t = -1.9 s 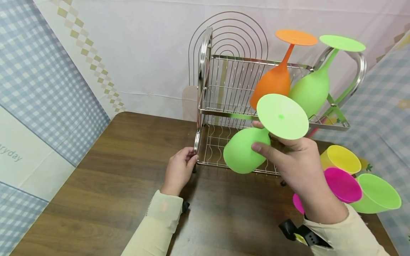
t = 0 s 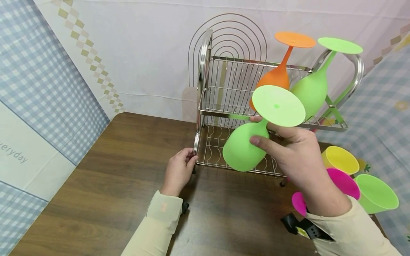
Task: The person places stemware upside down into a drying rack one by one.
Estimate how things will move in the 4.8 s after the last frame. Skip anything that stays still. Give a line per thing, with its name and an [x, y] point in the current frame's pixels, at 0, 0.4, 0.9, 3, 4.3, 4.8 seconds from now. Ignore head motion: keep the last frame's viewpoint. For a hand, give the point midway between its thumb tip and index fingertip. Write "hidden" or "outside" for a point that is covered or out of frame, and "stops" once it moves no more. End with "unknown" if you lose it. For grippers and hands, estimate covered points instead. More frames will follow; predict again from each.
light green plastic goblet: [250, 142] [251, 141] [250, 138] hidden [258, 117] [259, 114]

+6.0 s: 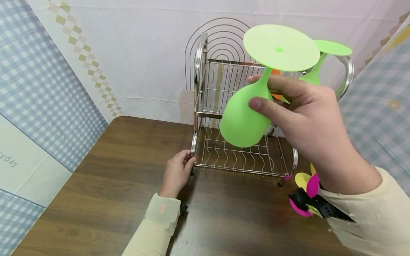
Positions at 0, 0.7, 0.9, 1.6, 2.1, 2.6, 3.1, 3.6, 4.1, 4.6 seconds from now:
light green plastic goblet: [250, 107] [246, 102] [246, 100] [246, 96] [246, 94] [245, 91] [246, 89] stops
right hand: [252, 98] [246, 88] [246, 87] [246, 81] [247, 78] [246, 74] [247, 71] [247, 69] stops

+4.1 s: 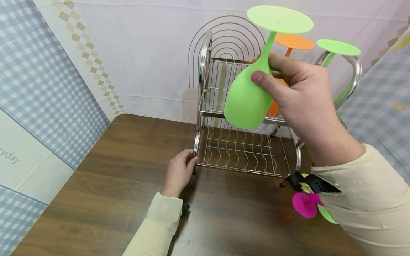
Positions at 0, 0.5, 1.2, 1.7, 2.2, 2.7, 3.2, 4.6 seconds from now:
light green plastic goblet: [252, 87] [251, 86] [250, 85] [245, 84] [246, 83] [243, 82] [241, 81] [239, 78]
right hand: [254, 66] [253, 64] [252, 64] [249, 63] [248, 62] [246, 61] [245, 59] [243, 57]

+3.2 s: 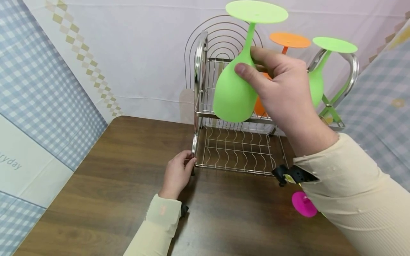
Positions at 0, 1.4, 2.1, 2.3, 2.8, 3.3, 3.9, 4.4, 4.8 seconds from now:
light green plastic goblet: [237, 80] [235, 78] [236, 77] [236, 77] [236, 75] [236, 73] [234, 78] [229, 81] [228, 82]
right hand: [240, 59] [239, 57] [238, 57] [238, 57] [238, 56] [239, 53] [236, 58] [232, 63] [230, 66]

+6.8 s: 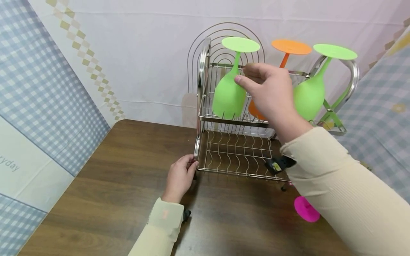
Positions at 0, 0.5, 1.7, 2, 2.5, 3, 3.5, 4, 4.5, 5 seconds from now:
magenta plastic goblet: [307, 209] [307, 209] [307, 209] [307, 209] [330, 189] [300, 172] [283, 179] [266, 185] [265, 178] [262, 170]
left hand: [200, 160] [200, 160] [200, 160] [200, 158] [199, 156] [197, 149] [232, 161] [252, 177] [249, 174] [245, 169]
right hand: [241, 72] [269, 85] [364, 195] [346, 202] [329, 191] [297, 166] [274, 175] [259, 185] [263, 179] [285, 169]

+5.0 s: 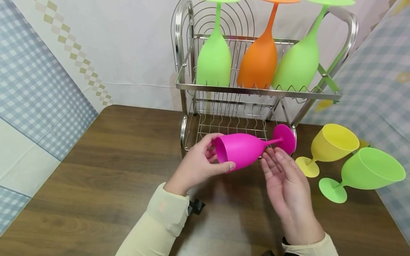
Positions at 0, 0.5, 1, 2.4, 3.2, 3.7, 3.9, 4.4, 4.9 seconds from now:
magenta plastic goblet: [247, 149] [253, 154] [254, 146] [262, 138] stops
yellow plastic goblet: [328, 146] [328, 146] [328, 146] [328, 146] [323, 146] [320, 156] [320, 160] [283, 167] [247, 178]
left hand: [232, 150] [239, 156] [230, 151] [224, 151] [223, 151] [223, 152] [223, 152] [231, 155] [242, 164]
right hand: [275, 149] [266, 146] [262, 136] [271, 130] [329, 134] [339, 138] [337, 140] [282, 155] [242, 172]

